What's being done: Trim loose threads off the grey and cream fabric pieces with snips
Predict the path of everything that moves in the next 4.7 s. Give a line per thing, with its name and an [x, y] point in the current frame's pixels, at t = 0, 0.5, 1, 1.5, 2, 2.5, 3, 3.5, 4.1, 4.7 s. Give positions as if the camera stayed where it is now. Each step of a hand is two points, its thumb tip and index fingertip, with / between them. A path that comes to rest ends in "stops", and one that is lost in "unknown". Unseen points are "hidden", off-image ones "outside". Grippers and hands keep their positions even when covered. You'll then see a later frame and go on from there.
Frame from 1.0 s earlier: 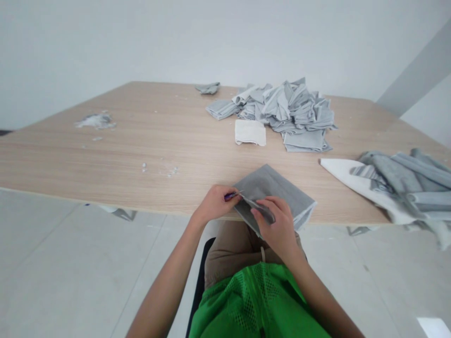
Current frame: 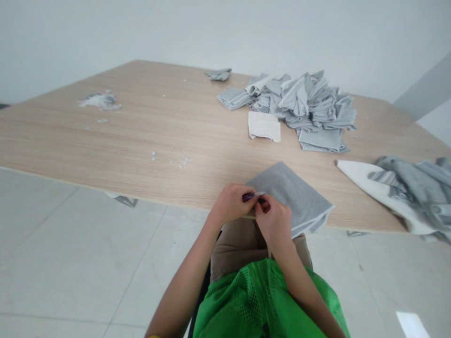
purple thread snips: [249, 196] [247, 196] [245, 199] [241, 218] [250, 220] [247, 221] [253, 219] [255, 218] [254, 214] [249, 218]
left hand: [257, 197]/[254, 203] [256, 198]/[258, 199] [251, 203]/[260, 196] [240, 217]/[246, 218] [251, 217]/[252, 233] [249, 218]/[251, 232] [254, 216]/[253, 234] [260, 215]/[257, 228] [258, 212]/[255, 226] [252, 215]/[252, 227]
right hand: [258, 203]/[256, 202] [267, 205]/[261, 208] [269, 217]/[265, 224] [266, 228]/[264, 237] [264, 232]/[262, 240] [264, 232]/[262, 241] [262, 235]/[261, 244] [262, 236]/[261, 244] [262, 236]/[261, 245] [262, 239]/[262, 248]

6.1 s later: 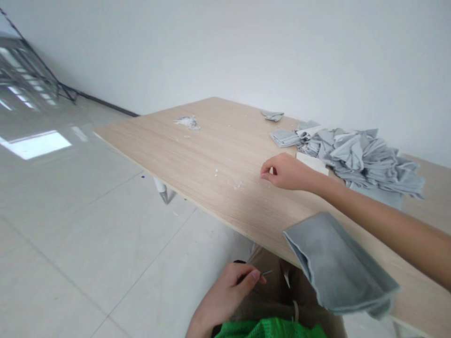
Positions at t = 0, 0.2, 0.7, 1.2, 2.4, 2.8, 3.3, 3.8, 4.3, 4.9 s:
folded grey fabric piece: [337, 263] [337, 263] [337, 263] [337, 263] [329, 254] [323, 245] [320, 218] [318, 216] stops
purple thread snips: [252, 275] [245, 271] [241, 273] [243, 277] [297, 233] [300, 230] [302, 214] [301, 212] [315, 191] [310, 195]
left hand: [262, 270]/[266, 286] [253, 266]/[259, 282] [252, 266]/[258, 282] [258, 270]/[263, 286] [312, 238]/[305, 227] [309, 233]/[302, 222] [309, 217]/[300, 206] [306, 213]/[300, 205] [324, 193]/[321, 190] [317, 197]/[315, 195]
right hand: [263, 176]/[263, 180] [247, 171]/[247, 173] [243, 169]/[232, 171] [256, 164]/[240, 164] [375, 275]/[367, 255] [369, 257]/[352, 235] [351, 213]/[346, 208] stops

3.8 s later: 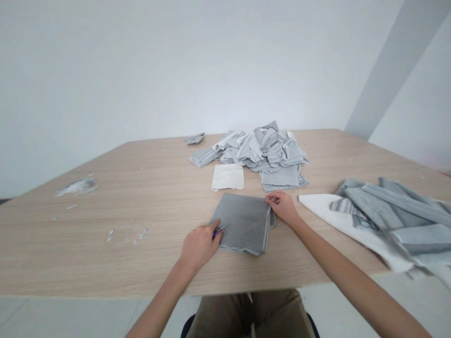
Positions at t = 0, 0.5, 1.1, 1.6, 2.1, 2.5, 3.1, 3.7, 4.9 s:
purple thread snips: [218, 230] [224, 202] [225, 207] stops
left hand: [220, 229]/[219, 222] [229, 201]/[232, 197] [230, 206]/[233, 204] [230, 207]/[233, 205] stops

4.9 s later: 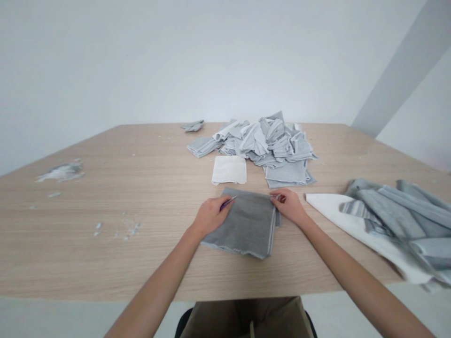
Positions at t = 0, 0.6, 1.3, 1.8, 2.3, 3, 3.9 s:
purple thread snips: [226, 204] [227, 204] [234, 219] [235, 223] [235, 234] [239, 237] [240, 238]
left hand: [233, 202]/[234, 204] [232, 203]/[236, 203] [243, 222]/[247, 219] [244, 228]/[251, 224] [242, 239]/[252, 228] [244, 239]/[249, 234] [245, 237]/[249, 237]
right hand: [272, 198]/[269, 196] [263, 219]/[259, 212] [249, 252]/[243, 254] [252, 241]/[252, 246] [254, 237]/[254, 240] stops

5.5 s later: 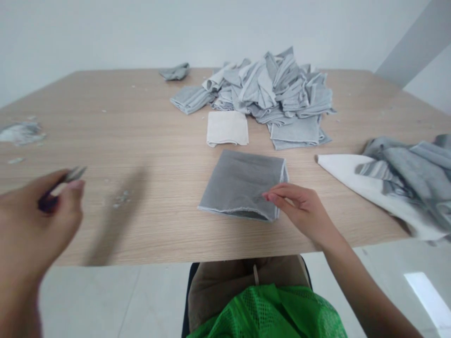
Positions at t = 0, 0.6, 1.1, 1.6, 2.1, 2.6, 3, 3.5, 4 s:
purple thread snips: hidden hidden [118, 273] [242, 236] [249, 218] [249, 217] [253, 218] [260, 217] [262, 216]

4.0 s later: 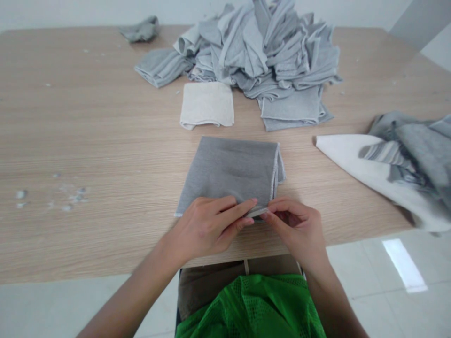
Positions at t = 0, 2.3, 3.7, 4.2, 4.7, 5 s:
purple thread snips: [247, 216] [49, 249] hidden hidden hidden [224, 242]
left hand: [248, 221]/[256, 204] [68, 244]/[53, 219] unknown
right hand: [263, 213]/[265, 217] [271, 246]/[263, 243] [69, 267]/[77, 270] outside [269, 227]/[237, 222] [285, 221]/[278, 205]

